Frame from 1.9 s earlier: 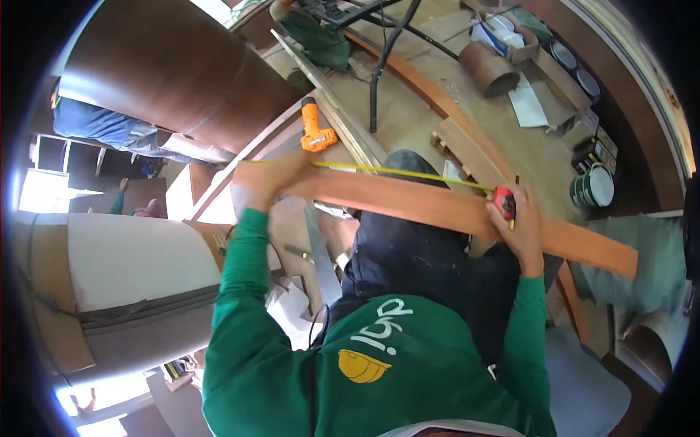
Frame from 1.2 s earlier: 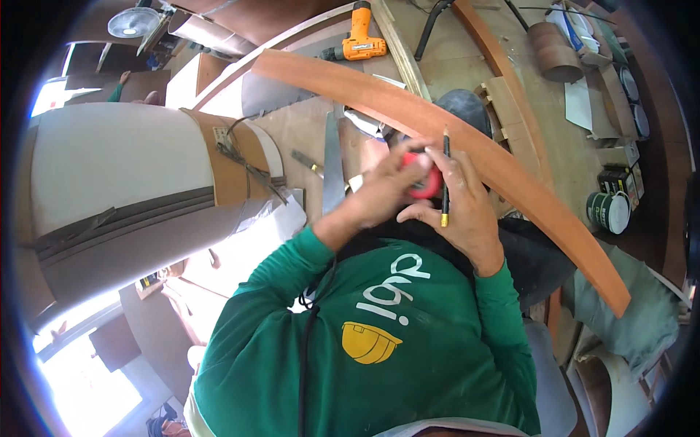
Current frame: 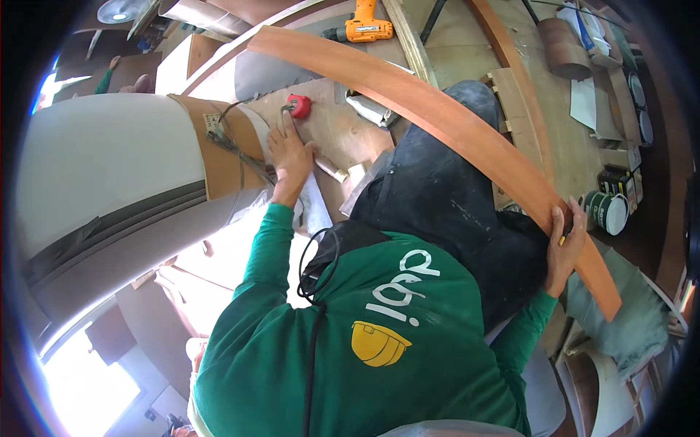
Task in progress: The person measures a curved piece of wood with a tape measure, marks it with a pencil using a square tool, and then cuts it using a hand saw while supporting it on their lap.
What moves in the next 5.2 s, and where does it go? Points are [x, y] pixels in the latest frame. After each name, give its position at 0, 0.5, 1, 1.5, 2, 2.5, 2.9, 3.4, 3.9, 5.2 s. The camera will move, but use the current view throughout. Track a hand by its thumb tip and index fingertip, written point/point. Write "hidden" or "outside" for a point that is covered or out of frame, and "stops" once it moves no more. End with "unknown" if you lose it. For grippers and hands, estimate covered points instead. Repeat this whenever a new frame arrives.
curved wooden plank: [465, 133] [533, 185] [577, 281] [593, 278] [585, 281] [578, 209] [592, 215] [569, 247] [538, 208] [546, 208]
black pencil with yellow end: [562, 237] [569, 251] [512, 385] [390, 334] hidden hidden hidden [519, 324] [578, 341] [542, 243]
metal try square: hidden hidden hidden [342, 351] [342, 351] [415, 352] [487, 344] [548, 321] [603, 333] [517, 193]
hand saw with wooden handle: [314, 205] hidden hidden hidden hidden hidden hidden hidden [313, 149] [313, 149]
left hand: [314, 139]/[288, 111] [325, 194]/[332, 181] [321, 145]/[318, 141] [481, 177]/[532, 136] [492, 177]/[536, 144] [501, 184]/[531, 136] [493, 181]/[533, 133] [529, 254]/[578, 219] [565, 266]/[605, 238] [525, 140]/[519, 135]
right hand: [559, 208]/[571, 199] [575, 229]/[587, 220] [527, 366]/[512, 352] [391, 336]/[393, 337] [345, 326]/[350, 329] [349, 339]/[351, 341] [461, 353]/[455, 355] [523, 332]/[515, 328] [582, 322]/[576, 317] [545, 218]/[532, 231]

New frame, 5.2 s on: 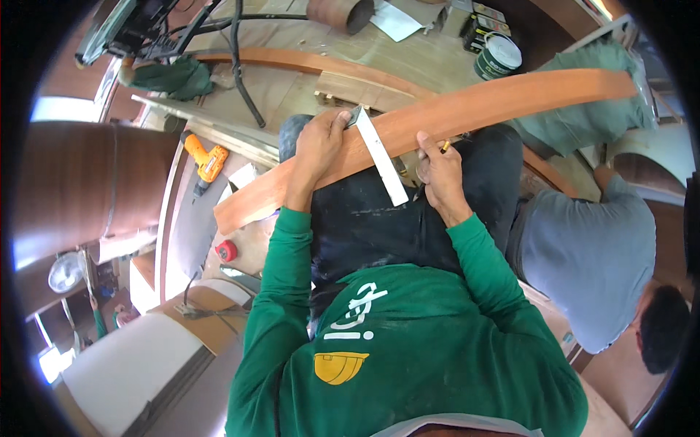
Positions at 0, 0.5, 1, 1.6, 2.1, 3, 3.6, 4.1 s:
curved wooden plank: [410, 128] [456, 105] [494, 89] [438, 90] stops
black pencil with yellow end: [443, 149] [426, 140] [448, 130] [466, 126] [442, 147] [448, 146] [447, 145] [454, 145]
metal try square: [377, 151] [361, 146] [367, 137] [390, 124] [402, 127] [406, 127] stops
left hand: [343, 114]/[343, 115] [328, 110]/[330, 112] [330, 94]/[330, 103] [357, 86]/[352, 84] [387, 96]/[373, 86] stops
right hand: [420, 134]/[426, 153] [404, 130]/[399, 136] [426, 116]/[420, 117] [453, 109]/[443, 129] [413, 144]/[410, 151] [419, 143]/[416, 147] [419, 142]/[415, 147] [435, 134]/[425, 143]

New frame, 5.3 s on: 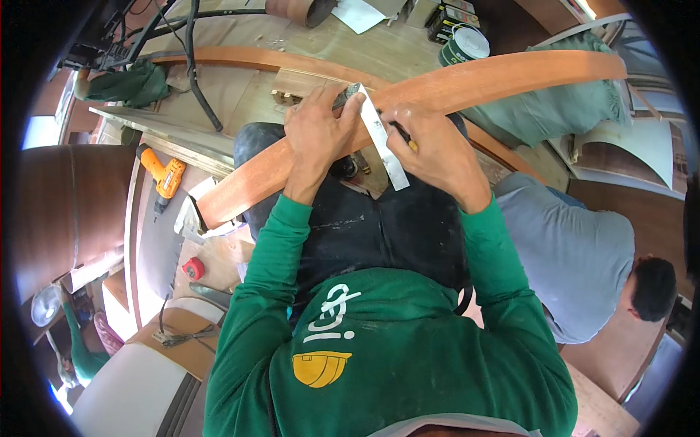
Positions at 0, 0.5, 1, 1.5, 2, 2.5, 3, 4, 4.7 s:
curved wooden plank: [410, 96] [423, 96] [361, 134] [361, 134] [361, 134] [361, 134] [361, 134] [410, 121] [375, 72]
black pencil with yellow end: [402, 133] [452, 176] [466, 142] [616, 295] [356, 251] [260, 228] [410, 273] hidden hidden
metal try square: [378, 135] [368, 119] [248, 229] [237, 305] [234, 302] stops
left hand: [361, 98]/[343, 89] [334, 90]/[326, 86] [194, 191]/[196, 184] [223, 283]/[217, 288] [238, 213]/[221, 193] [285, 260]/[264, 207] [245, 246]/[238, 220] [274, 173]/[247, 148] [152, 215]/[153, 230]
right hand: [393, 133]/[391, 124] [444, 173]/[442, 156] [447, 155]/[436, 140] [615, 359]/[647, 336] [538, 290]/[543, 240] [281, 239]/[272, 227] [327, 248]/[319, 221] [534, 96]/[537, 103] [356, 121]/[336, 121]

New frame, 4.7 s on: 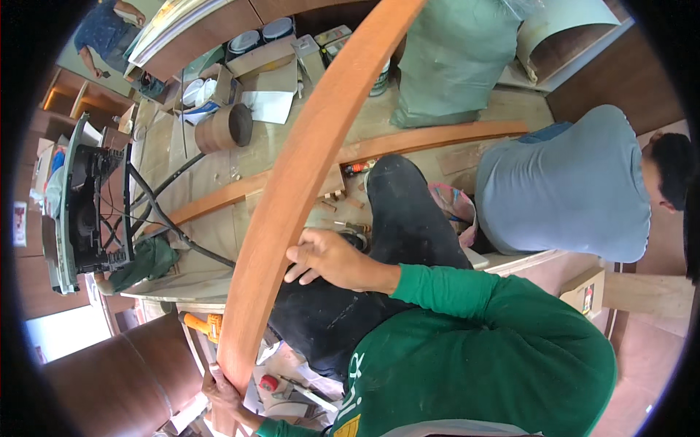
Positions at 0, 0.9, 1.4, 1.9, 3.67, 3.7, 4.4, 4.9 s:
curved wooden plank: [301, 169] [256, 198] [253, 241] [255, 224] [272, 284] stops
hand saw with wooden handle: hidden hidden hidden hidden hidden hidden [363, 398] [341, 412]
left hand: [211, 362]/[219, 369] [228, 311]/[235, 323] [228, 308]/[236, 331] [232, 297]/[222, 316] [345, 369]/[313, 376] [345, 370]/[314, 376] [371, 382]/[380, 389] [366, 405]/[371, 409]
right hand: [293, 244]/[285, 247] [269, 203]/[268, 198] [444, 130]/[444, 119] [452, 211]/[453, 203] [367, 163]/[372, 144] [367, 163]/[372, 144] [361, 169]/[365, 150] [363, 179]/[368, 158]

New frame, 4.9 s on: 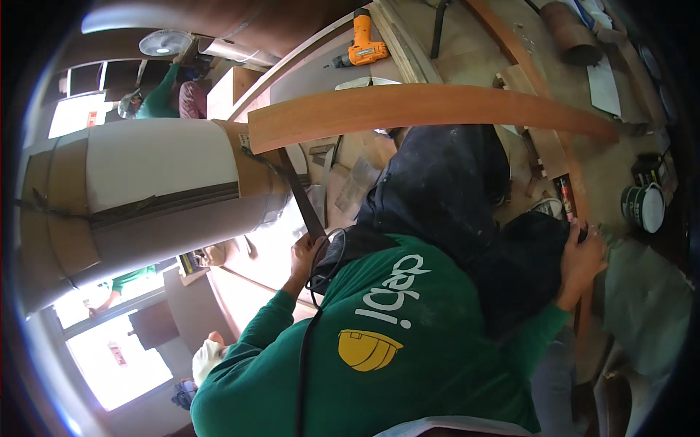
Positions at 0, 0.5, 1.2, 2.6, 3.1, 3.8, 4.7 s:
curved wooden plank: [437, 104] [437, 104] [467, 93] [543, 96] [527, 92] [530, 94] [530, 102]
hand saw with wooden handle: [306, 210] [188, 156] [565, 156] [576, 174] [551, 173] [542, 173] [531, 196]
left hand: [325, 237]/[319, 240] [209, 171]/[206, 176] [475, 93]/[445, 72] [525, 88]/[500, 67] [510, 84]/[499, 70] [513, 72]/[500, 66] [517, 78]/[502, 73]
right hand: [576, 220]/[590, 222] [571, 216]/[586, 208] [534, 229]/[554, 220] [544, 243]/[563, 234] [531, 249]/[544, 237] [528, 241]/[536, 232] [511, 271]/[529, 256]

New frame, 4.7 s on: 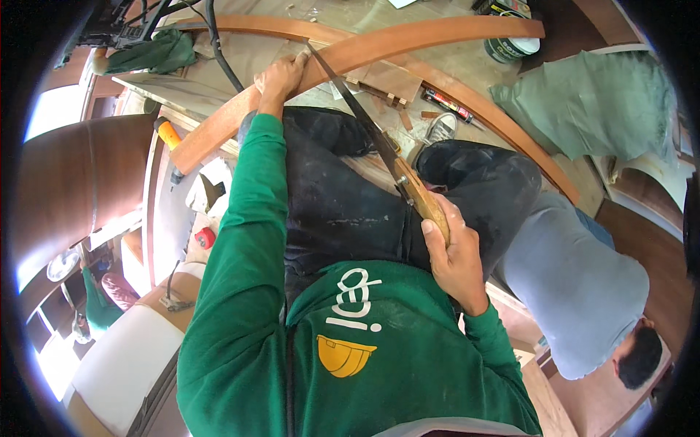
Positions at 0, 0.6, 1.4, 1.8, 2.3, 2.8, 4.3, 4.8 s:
hand saw with wooden handle: [383, 145] [373, 131] [377, 141] [376, 137] [339, 82] [390, 162] [333, 69] [365, 124]
right hand: [425, 223]/[431, 193] [412, 201]/[418, 174] [417, 206]/[424, 176] [418, 207]/[425, 178] [380, 127]/[384, 112] [435, 229]/[440, 196] [373, 119]/[378, 103] [410, 188]/[412, 160]

